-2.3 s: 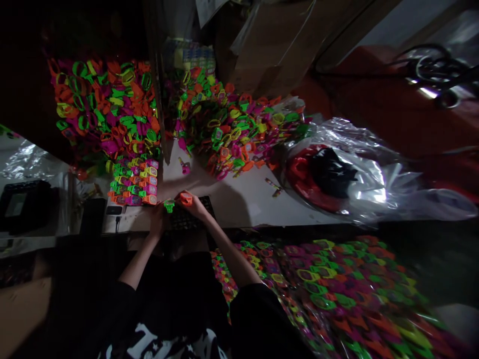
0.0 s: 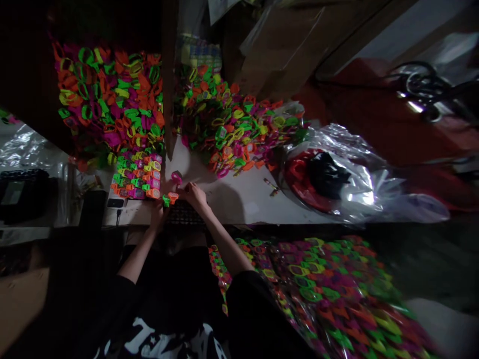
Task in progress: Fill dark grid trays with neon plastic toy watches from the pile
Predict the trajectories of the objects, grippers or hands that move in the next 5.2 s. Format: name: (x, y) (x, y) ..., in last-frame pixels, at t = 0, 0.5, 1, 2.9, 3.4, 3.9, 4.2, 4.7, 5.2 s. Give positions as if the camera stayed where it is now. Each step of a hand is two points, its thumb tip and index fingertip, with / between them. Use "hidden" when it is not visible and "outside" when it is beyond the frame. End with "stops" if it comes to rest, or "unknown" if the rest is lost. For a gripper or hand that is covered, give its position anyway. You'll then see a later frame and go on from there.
dark grid tray: (184, 214) (188, 203) (186, 205) hidden (185, 214) stops
magenta toy watch: (178, 181) (197, 173) (192, 199) (180, 203) (177, 205) stops
orange toy watch: hidden hidden hidden hidden hidden hidden (230, 168) (220, 179) (207, 197)
left hand: (170, 202)/(170, 202) (175, 194)/(171, 196) (176, 195)/(173, 193) unknown
right hand: (176, 190)/(184, 191) (182, 181)/(185, 178) (180, 198)/(181, 198) (177, 208)/(178, 196) (173, 209)/(174, 199) (214, 181)/(212, 172) (224, 169)/(221, 169) (221, 188)/(223, 192) (192, 195)/(196, 198)

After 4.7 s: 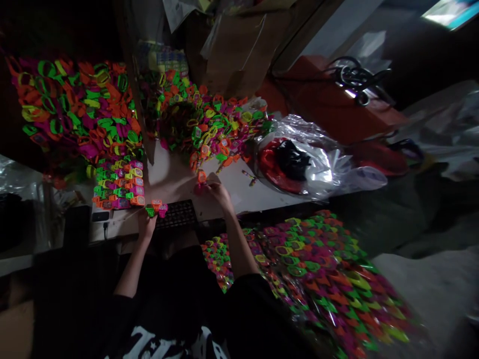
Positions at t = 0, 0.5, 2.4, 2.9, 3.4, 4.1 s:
orange toy watch: (201, 178) (191, 198) (167, 209) stops
magenta toy watch: (199, 188) (199, 191) (199, 191) (199, 191) (201, 188) (183, 217)
right hand: (204, 187)/(206, 191) (177, 198)/(181, 200) (167, 211)/(164, 212) (169, 210)/(165, 209) (203, 190)/(198, 188) (174, 216)/(173, 218)

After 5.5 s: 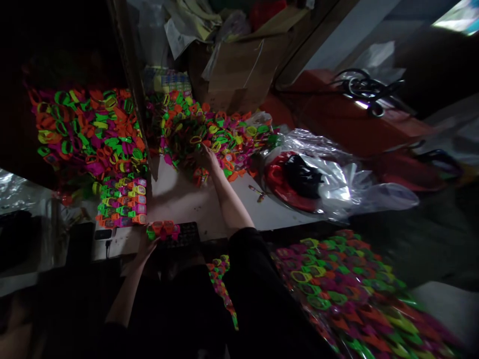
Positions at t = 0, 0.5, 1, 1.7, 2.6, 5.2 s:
green toy watch: hidden hidden (202, 212) (201, 219) (181, 226) (171, 227)
green toy watch: hidden (188, 191) (178, 230) stops
right hand: (199, 153)/(198, 144) (193, 193)/(189, 191) (197, 210)/(193, 204) (190, 224)/(187, 223) (183, 231)/(176, 227) (191, 208)/(189, 206)

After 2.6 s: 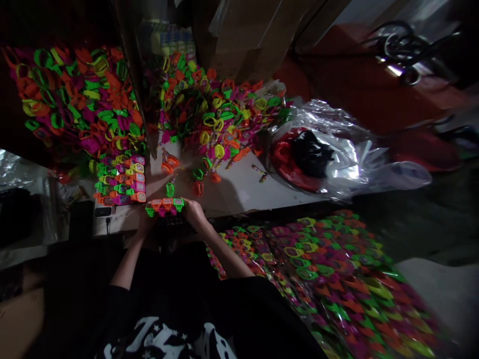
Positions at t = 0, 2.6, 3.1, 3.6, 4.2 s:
green toy watch: (179, 204) (168, 205) stops
orange toy watch: hidden hidden hidden (209, 187) (186, 203)
right hand: (182, 210)/(174, 205) (190, 187)/(188, 185) (187, 191)/(179, 185) (191, 193)/(190, 192) (181, 205)/(180, 205)

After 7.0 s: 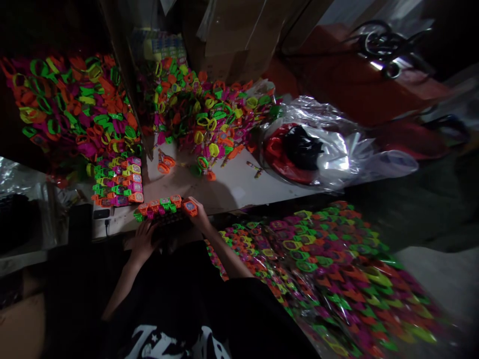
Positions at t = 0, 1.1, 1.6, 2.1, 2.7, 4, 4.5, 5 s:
dark grid tray: (165, 217) (166, 218) (166, 218) (166, 218) (164, 217) (166, 217) (173, 216) (178, 201)
orange toy watch: (211, 176) (211, 176) (209, 181) (195, 199) (191, 199) (184, 177) stops
orange toy watch: (169, 162) (169, 162) (169, 162) (169, 162) (169, 162) hidden (204, 173) (213, 164)
orange toy watch: (164, 168) (164, 168) (164, 168) (164, 168) (164, 168) hidden (201, 179) (209, 169)
left hand: (160, 237)/(158, 223) outside/(171, 354) unknown
right hand: (182, 207)/(183, 208) (207, 186)/(205, 177) (215, 186)/(215, 184) (188, 200)/(187, 199) (185, 205)/(183, 203) unknown

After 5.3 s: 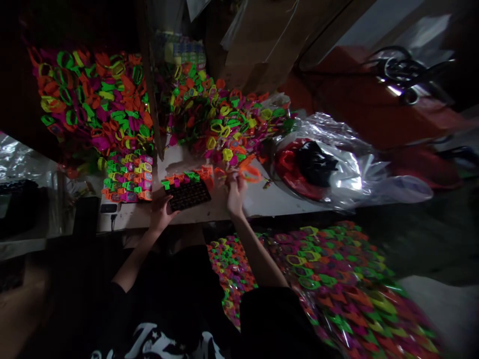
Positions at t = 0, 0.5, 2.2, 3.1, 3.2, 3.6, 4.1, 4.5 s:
orange toy watch: (238, 178) (181, 202) (162, 203) stops
orange toy watch: (252, 175) (218, 174) (218, 182) (178, 203) (178, 204) (178, 203) (171, 202) (169, 199)
left hand: (178, 211)/(172, 197) (176, 208)/(171, 198) (165, 204)/(164, 202) unknown
right hand: (231, 175)/(225, 177) (174, 203)/(173, 201) (214, 195)/(206, 192) (171, 204)/(171, 200) stops

